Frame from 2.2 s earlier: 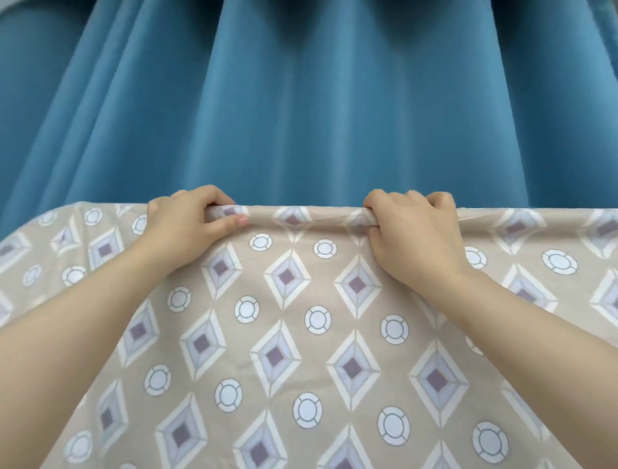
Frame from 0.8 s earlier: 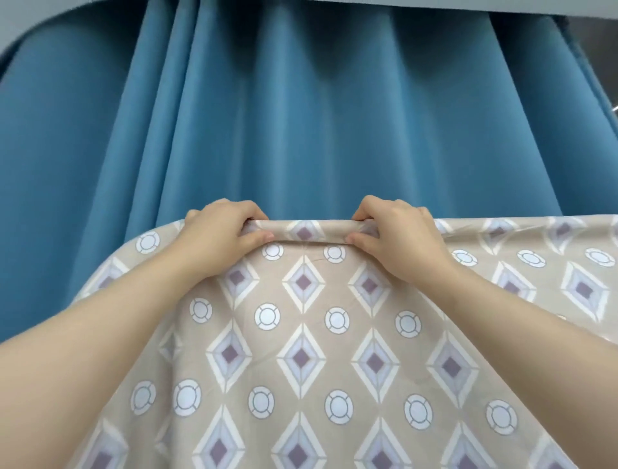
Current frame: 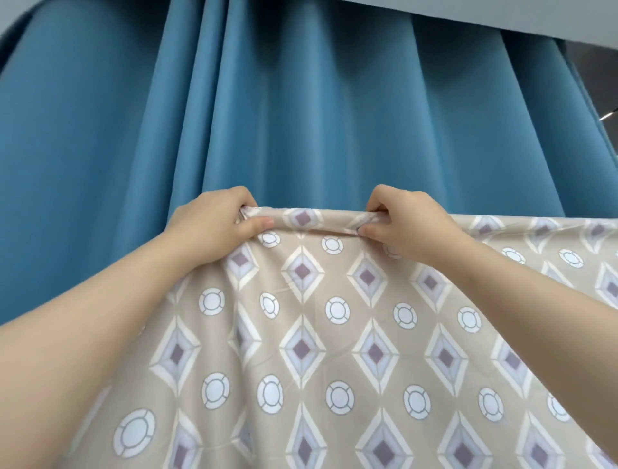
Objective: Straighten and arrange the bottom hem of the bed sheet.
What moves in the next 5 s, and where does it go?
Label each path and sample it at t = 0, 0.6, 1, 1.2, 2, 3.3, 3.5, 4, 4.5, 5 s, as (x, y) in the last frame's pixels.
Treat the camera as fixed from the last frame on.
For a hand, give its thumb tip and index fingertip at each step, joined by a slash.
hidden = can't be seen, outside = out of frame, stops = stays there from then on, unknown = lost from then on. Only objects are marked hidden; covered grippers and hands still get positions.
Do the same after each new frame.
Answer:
beige diamond-patterned bed sheet: (348, 348) (297, 344) (316, 350) (332, 348) (300, 350) outside outside outside outside hidden
left hand: (273, 210)/(254, 209) (187, 203)/(190, 216) (197, 238)/(188, 254) (210, 233)/(213, 233) (188, 229)/(189, 246) outside outside outside outside unknown
right hand: (356, 218)/(368, 210) (306, 189)/(302, 199) (305, 218)/(306, 226) (302, 208)/(301, 206) (266, 203)/(277, 215) outside outside outside unknown

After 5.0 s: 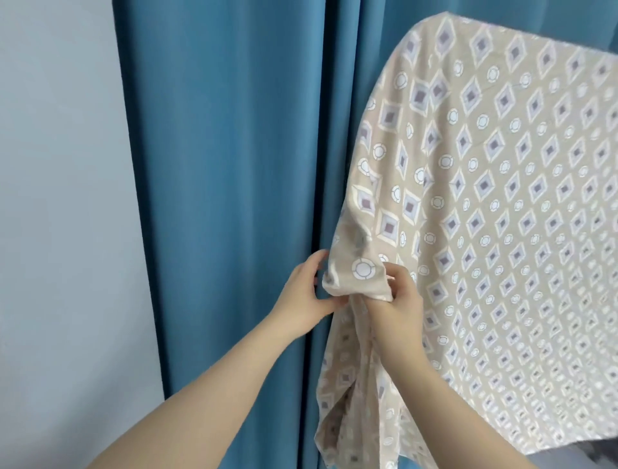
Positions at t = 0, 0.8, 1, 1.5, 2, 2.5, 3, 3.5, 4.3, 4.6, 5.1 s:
beige diamond-patterned bed sheet: (483, 242) (503, 237) (516, 238) (542, 240) (481, 231) (486, 210) (476, 208) (480, 203) (424, 199) (419, 197) (409, 209)
left hand: (345, 298)/(335, 254) (305, 166)/(317, 165) (378, 170)/(379, 130) (347, 218)/(360, 227) (300, 206)/(290, 192) (342, 158)/(326, 156) (280, 177)/(281, 173) (274, 167)/(280, 171) (226, 93)/(160, 54) (205, 53)/(185, 44) (190, 132)/(189, 138)
right hand: (350, 280)/(363, 270) (367, 248)/(387, 211) (360, 230)/(373, 245) (413, 215)/(414, 218) (344, 220)/(346, 212) (352, 180)/(368, 157) (331, 211)/(346, 205) (336, 218)/(331, 220) (313, 198)/(314, 183) (320, 194)/(321, 178) (337, 226)/(339, 219)

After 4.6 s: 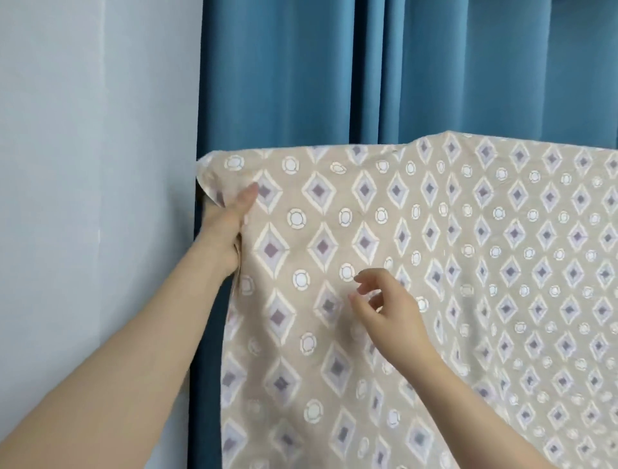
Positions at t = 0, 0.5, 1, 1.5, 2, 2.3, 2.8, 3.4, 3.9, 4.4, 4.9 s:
beige diamond-patterned bed sheet: (439, 295) (432, 302) (444, 352) (436, 352) (476, 341) (469, 350) (392, 370) (433, 416) (442, 408) (444, 406) (462, 391)
left hand: (262, 189)/(248, 180) (244, 238)/(242, 240) (290, 368)/(293, 366) (319, 352)/(337, 346) (392, 451)/(371, 399) (347, 408)/(356, 414) (259, 390)/(263, 392) outside outside outside outside/(350, 441)
right hand: (349, 291)/(350, 278) (365, 318)/(367, 313) (359, 385)/(358, 380) (354, 389)/(346, 379) (430, 381)/(424, 383) (413, 389)/(408, 397) (299, 374)/(295, 383) (359, 438)/(352, 453) outside outside outside

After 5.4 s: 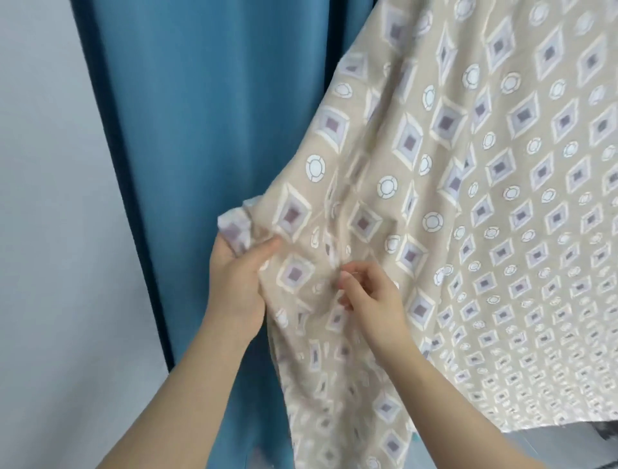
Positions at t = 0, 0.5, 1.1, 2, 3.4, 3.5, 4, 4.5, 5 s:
beige diamond-patterned bed sheet: (449, 227) (459, 165) (413, 78) (408, 3) (538, 191) (543, 193) (498, 240) (476, 268) (460, 245)
left hand: (288, 241)/(277, 218) (201, 81)/(242, 106) outside unknown
right hand: (342, 274)/(339, 273) (318, 191)/(313, 187) (274, 70)/(264, 64) (246, 4)/outside (403, 227)/(403, 226) (409, 237)/(410, 235) (418, 365)/(417, 361) (449, 429)/(444, 424) (591, 456)/(585, 452)

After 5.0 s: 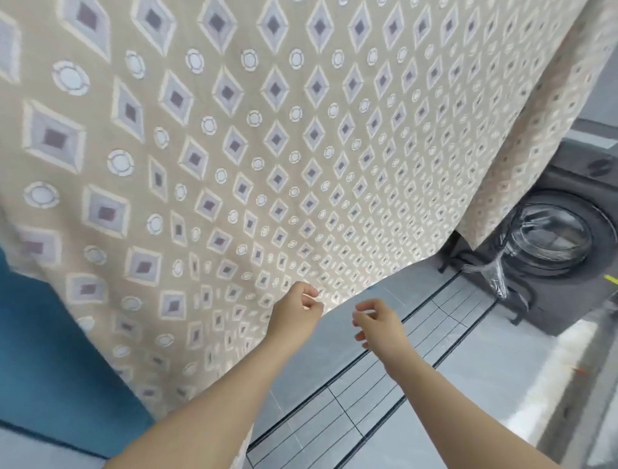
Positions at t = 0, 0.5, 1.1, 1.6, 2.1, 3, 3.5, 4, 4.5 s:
beige diamond-patterned bed sheet: (280, 164) (280, 164) (280, 164) (280, 164) (280, 164) (537, 65) (559, 70) (530, 80) (523, 83)
left hand: (315, 301)/(315, 293) (446, 265)/(454, 263) (503, 209)/(510, 207) (551, 175)/(560, 173) (552, 145)/(560, 143) (575, 96)/(576, 86) (573, 103)/(571, 91) (570, 111)/(559, 109) (561, 111)/(563, 107)
right hand: (351, 313)/(349, 311) (482, 282)/(478, 279) (547, 221)/(544, 219) (591, 192)/(590, 190) (586, 142)/(583, 142) (587, 83)/(568, 89) outside (574, 113)/(571, 114) (560, 117)/(551, 119)

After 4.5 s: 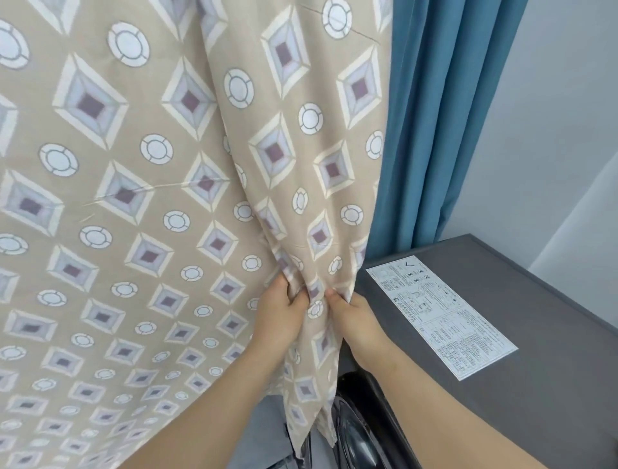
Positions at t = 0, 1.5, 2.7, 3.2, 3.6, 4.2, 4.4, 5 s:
beige diamond-patterned bed sheet: (188, 213) (203, 106) outside outside outside outside outside (145, 4)
left hand: (312, 281)/(312, 275) (351, 198)/(357, 173) outside outside outside outside outside (305, 39)/outside
right hand: (327, 289)/(313, 286) (406, 152)/(369, 161) outside outside outside outside outside (367, 104)/(381, 94)

